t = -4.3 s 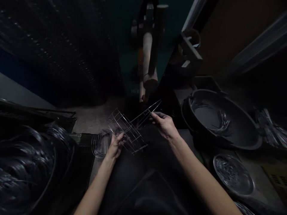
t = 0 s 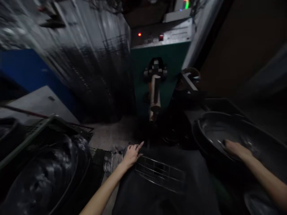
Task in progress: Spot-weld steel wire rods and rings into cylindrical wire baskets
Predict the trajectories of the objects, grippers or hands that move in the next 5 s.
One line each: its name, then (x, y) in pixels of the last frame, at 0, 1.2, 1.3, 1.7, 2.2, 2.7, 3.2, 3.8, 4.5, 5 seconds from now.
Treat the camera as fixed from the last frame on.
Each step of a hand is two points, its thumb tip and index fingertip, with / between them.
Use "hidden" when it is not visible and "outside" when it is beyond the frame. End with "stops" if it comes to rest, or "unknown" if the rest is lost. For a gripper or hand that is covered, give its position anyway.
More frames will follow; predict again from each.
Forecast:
round wire basket: (160, 173) (166, 174) (166, 174) (165, 173) (161, 147) (156, 136) (155, 131) (154, 132) (150, 129) (149, 129)
pair of curved handle wires: hidden (169, 133) (171, 139) (173, 146) (163, 125) (159, 121) (158, 121) (159, 122) (154, 122) (153, 123)
left hand: (140, 154)/(141, 143) (161, 147)/(164, 153) (164, 149)/(166, 154) (157, 187)/(155, 155) (155, 151)/(144, 128) (152, 139)/(140, 117) (151, 135)/(139, 113) (150, 133)/(138, 112) (145, 132)/(133, 110) (144, 130)/(133, 109)
right hand: (214, 139)/(226, 143) (167, 143)/(167, 141) (165, 145)/(164, 142) (165, 145)/(166, 149) (157, 117)/(160, 119) (153, 109)/(158, 112) (152, 109)/(157, 110) (159, 107)/(159, 111) (153, 107)/(157, 110) (152, 107)/(157, 111)

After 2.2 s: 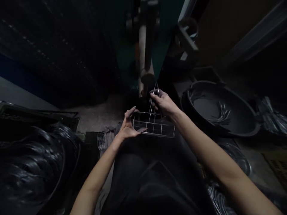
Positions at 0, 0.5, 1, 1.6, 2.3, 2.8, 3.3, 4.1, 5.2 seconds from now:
round wire basket: (154, 125) (147, 114) (146, 109) (145, 109) (141, 107) (139, 107) (148, 121) (154, 145) (156, 123)
pair of curved handle wires: (155, 100) (149, 96) (148, 97) (149, 98) (144, 99) (142, 99) (155, 98) (159, 112) (156, 101)
left hand: (146, 129)/(132, 107) (143, 117)/(126, 94) (142, 113)/(125, 89) (140, 112)/(123, 88) (134, 110)/(117, 86) (133, 109)/(116, 84) (141, 131)/(143, 116) (165, 129)/(169, 126) (149, 129)/(141, 111)
right hand: (147, 92)/(151, 93) (143, 82)/(148, 86) (141, 82)/(147, 84) (149, 79)/(149, 85) (142, 80)/(147, 84) (141, 80)/(146, 85) (157, 84)/(158, 86) (166, 114)/(162, 111) (148, 100)/(153, 100)

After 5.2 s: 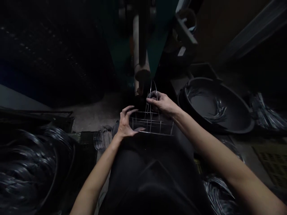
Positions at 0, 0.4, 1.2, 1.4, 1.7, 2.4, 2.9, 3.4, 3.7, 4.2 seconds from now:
round wire basket: (152, 124) (148, 111) (143, 110) (140, 109) (137, 109) (140, 115) (150, 125) (154, 162) (154, 170) (154, 175)
pair of curved handle wires: (152, 100) (149, 94) (145, 95) (141, 97) (138, 99) (147, 92) (156, 107) (154, 102) (146, 110) (143, 105)
left hand: (145, 129)/(137, 110) (141, 116)/(126, 98) (136, 111)/(121, 92) (133, 112)/(116, 93) (130, 111)/(112, 91) (130, 123)/(123, 102) (147, 114)/(152, 115) (137, 105)/(136, 112) (140, 114)/(138, 119) (135, 109)/(136, 105)
right hand: (144, 99)/(149, 98) (139, 86)/(145, 85) (143, 80)/(146, 82) (139, 78)/(144, 81) (135, 76)/(141, 79) (150, 74)/(152, 75) (150, 133)/(146, 134) (171, 112)/(164, 109) (160, 118)/(154, 109) (159, 110)/(150, 101)

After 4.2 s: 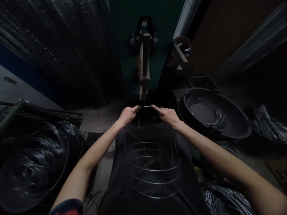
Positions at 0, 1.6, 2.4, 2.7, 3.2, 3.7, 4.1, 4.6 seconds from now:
round wire basket: (152, 167) (144, 155) (141, 155) (143, 131) (135, 119) (128, 119) (127, 119) (127, 117)
pair of curved handle wires: (145, 107) (147, 98) (156, 108) (164, 107) (155, 108) (147, 106) (145, 104) (142, 103)
short steel wire piece: hidden hidden hidden hidden hidden (150, 104) (145, 102) (144, 100)
left hand: (139, 109)/(140, 107) (137, 100)/(136, 101) (134, 137)/(134, 140) (129, 119)/(130, 128) (128, 115)/(125, 120) (122, 116)/(118, 117) (123, 114)/(117, 112) (122, 109)/(116, 108)
right hand: (159, 111)/(151, 104) (154, 100)/(154, 103) (228, 147)/(222, 143) (222, 159)/(223, 157) (198, 131)/(196, 132) (150, 104)/(151, 107) (145, 103)/(147, 105) (143, 100)/(146, 102)

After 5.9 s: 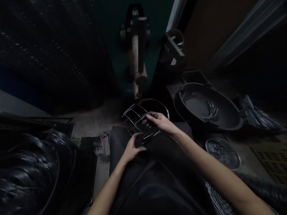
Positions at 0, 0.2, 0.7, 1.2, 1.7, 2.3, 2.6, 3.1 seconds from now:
round wire basket: (140, 124) (140, 134) (142, 135) (135, 129) (130, 124) (124, 125) stops
pair of curved handle wires: (155, 102) (158, 100) (159, 107) (151, 105) (149, 104) (142, 105) (140, 106) (139, 105)
short steel wire piece: hidden hidden hidden hidden (162, 111) (144, 102) (143, 101) (141, 100)
left hand: (144, 144)/(141, 135) (120, 131)/(134, 132) (136, 138)/(137, 133) (134, 134)/(132, 130) (127, 132)/(123, 125) (119, 132)/(118, 126) (119, 131)/(117, 127) (117, 128)/(117, 128)
right hand: (145, 115)/(144, 118) (151, 138)/(148, 138) (224, 148)/(224, 146) (228, 151)/(233, 155) (163, 110)/(165, 113) (144, 103)/(146, 104) (143, 102)/(145, 103) (143, 101)/(145, 102)

